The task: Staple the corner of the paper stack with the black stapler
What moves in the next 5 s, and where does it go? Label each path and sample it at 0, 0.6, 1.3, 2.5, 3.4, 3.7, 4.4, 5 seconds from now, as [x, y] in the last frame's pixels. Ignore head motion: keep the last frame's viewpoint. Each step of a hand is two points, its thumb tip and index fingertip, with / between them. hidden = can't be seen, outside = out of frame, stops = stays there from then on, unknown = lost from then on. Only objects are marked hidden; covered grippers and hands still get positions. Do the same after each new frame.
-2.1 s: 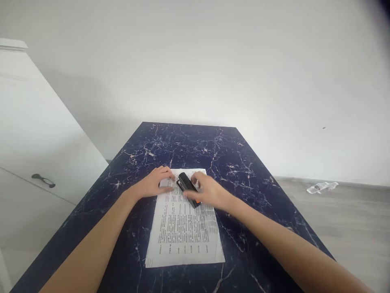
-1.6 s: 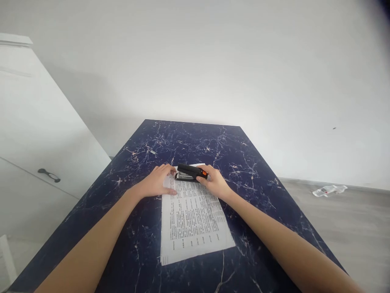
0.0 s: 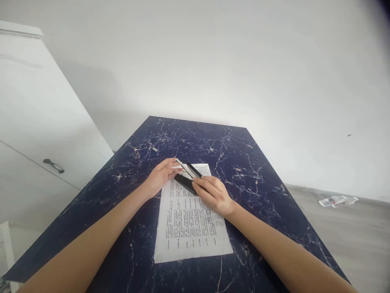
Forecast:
small silver staple strip: hidden [168, 164] [190, 185] [231, 162] stops
small silver staple strip: [155, 149] [155, 149] [155, 149] [152, 156] [170, 171] [169, 176] [169, 179] [167, 179]
left hand: [173, 161]/[180, 160] [168, 163]/[172, 160] [184, 189]/[190, 185] [150, 159]/[155, 159] [171, 173]/[177, 171] [173, 180]/[177, 176] [174, 182]/[179, 183] [172, 183]/[178, 181]
right hand: [201, 190]/[189, 189] [193, 185]/[200, 182] [196, 186]/[189, 184] [236, 158]/[233, 159] [206, 174]/[201, 177] stops

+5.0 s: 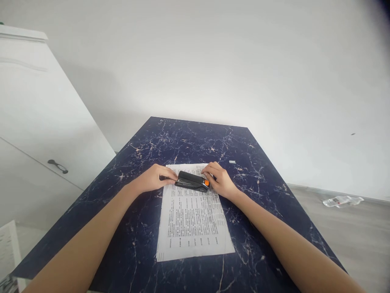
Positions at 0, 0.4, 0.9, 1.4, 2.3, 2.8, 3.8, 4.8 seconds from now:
black stapler with orange button: [193, 181] [195, 184] [196, 191] [225, 170] [218, 194] [218, 194] [212, 198] [212, 198]
stack of printed paper: [193, 211] [193, 211] [193, 211] [199, 216] [170, 191] [169, 198] [166, 196] [169, 198]
left hand: [174, 182]/[179, 180] [169, 189]/[179, 178] [187, 200]/[190, 184] [178, 176]/[176, 175] [161, 157]/[159, 153] [184, 178]/[192, 174] [194, 190]/[196, 193] [197, 216]/[206, 194]
right hand: [207, 173]/[202, 176] [195, 191]/[193, 180] [192, 200]/[188, 189] [224, 170]/[223, 163] [216, 197]/[212, 192] [216, 195]/[212, 190] [208, 202]/[205, 195] [208, 202]/[204, 196]

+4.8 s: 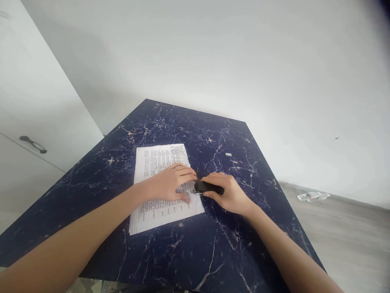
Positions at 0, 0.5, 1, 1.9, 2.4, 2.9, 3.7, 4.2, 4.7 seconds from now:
black stapler with orange button: [208, 188] [203, 188] [202, 187] [197, 191] [229, 174] [173, 169] [241, 195] [219, 189] [156, 174]
stack of printed paper: [163, 186] [170, 187] [173, 185] [173, 185] [171, 183] [173, 185] [235, 202] [213, 199] [149, 189]
left hand: [192, 205]/[201, 183] [193, 209]/[201, 191] [193, 206]/[202, 191] [194, 206]/[202, 194] [190, 201]/[201, 179] [146, 133]/[149, 137] [148, 135]/[153, 139] [133, 132]/[137, 136] [112, 134]/[119, 137]
right hand: [204, 192]/[201, 186] [204, 181]/[206, 191] [205, 181]/[203, 189] [196, 186]/[197, 184] [220, 174]/[225, 176] [174, 169]/[175, 166] [250, 163]/[244, 160] [197, 158]/[201, 146] [139, 144]/[141, 134]

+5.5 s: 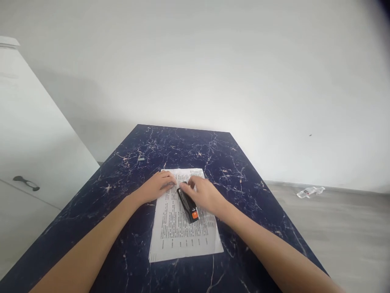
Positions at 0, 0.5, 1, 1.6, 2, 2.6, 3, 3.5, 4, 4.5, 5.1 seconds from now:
black stapler with orange button: [188, 203] [184, 177] [182, 178] [183, 178] [180, 177] [188, 178] [184, 179] stops
small silver staple strip: [141, 160] [141, 160] [141, 160] [141, 160] [141, 160] [141, 160] [141, 160] [143, 163] [146, 167] [154, 165] [163, 166]
small silver staple strip: hidden hidden hidden hidden hidden [159, 162] [172, 183] [200, 159] [216, 158] [219, 162] [219, 162]
left hand: [173, 184]/[177, 185] [170, 185]/[172, 176] [172, 186]/[173, 178] [171, 182]/[171, 170] [165, 167]/[168, 163] [162, 167]/[164, 160] [177, 186]/[179, 170] [148, 163]/[149, 161] [143, 168]/[146, 170] [153, 166]/[155, 168] [162, 168]/[167, 167]
right hand: [184, 188]/[188, 189] [191, 180]/[187, 172] [197, 175]/[185, 173] [186, 181]/[185, 174] [189, 188]/[177, 183] [188, 181]/[189, 177] [183, 190]/[177, 182] [203, 163]/[202, 160] [216, 158]/[216, 156] [186, 184]/[185, 178] [187, 184]/[186, 179]

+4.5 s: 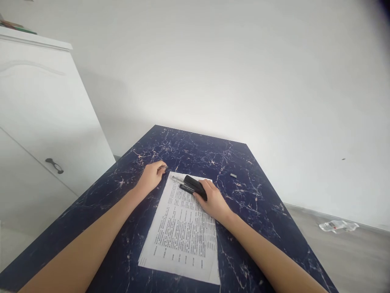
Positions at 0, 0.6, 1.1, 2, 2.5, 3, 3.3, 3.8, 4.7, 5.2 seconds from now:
black stapler with orange button: [193, 187] [193, 187] [193, 186] [194, 187] [194, 188] [194, 188] [194, 188] [198, 188] [196, 198] [196, 195]
small silver staple strip: [166, 168] [175, 171] [175, 177] [176, 182] [175, 181] [175, 182] [175, 183] hidden hidden hidden
left hand: [165, 169]/[167, 170] [174, 172]/[179, 171] [177, 180]/[180, 175] [180, 185]/[184, 183] [180, 184]/[183, 181] [180, 187]/[184, 184] [180, 187]/[183, 186] [174, 189]/[181, 182] [186, 208]/[190, 192] [185, 196]/[185, 195]
right hand: [197, 193]/[196, 186] [197, 193]/[197, 187] [196, 193]/[196, 185] [198, 192]/[197, 186] [197, 192]/[197, 186] [197, 192]/[197, 186] [198, 192]/[197, 186] [201, 191]/[200, 185] [198, 202]/[196, 193] [199, 198]/[197, 190]

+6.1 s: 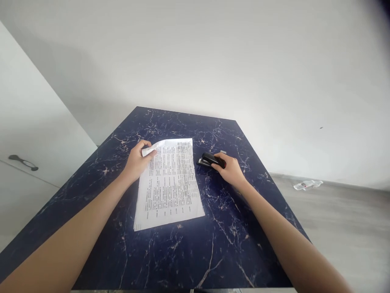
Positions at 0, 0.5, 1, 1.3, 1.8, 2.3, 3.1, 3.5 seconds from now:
black stapler with orange button: [212, 161] [210, 173] [205, 180] [200, 181] [195, 182] [192, 184] [206, 182] [183, 175]
stack of printed paper: [169, 182] [165, 175] [166, 174] [166, 174] [166, 174] [167, 175] [167, 181] [171, 189]
left hand: [156, 151]/[152, 149] [151, 147]/[150, 144] [151, 146]/[150, 143] [151, 146]/[150, 143] [152, 146]/[151, 142] [153, 146]/[151, 142] [156, 152]/[155, 150] [161, 156]/[158, 156]
right hand: [214, 164]/[212, 159] [213, 175]/[209, 171] [203, 181]/[200, 178] [200, 170]/[202, 182] [195, 172]/[197, 183] [192, 175]/[193, 182] [202, 186]/[209, 184] [180, 170]/[183, 169]

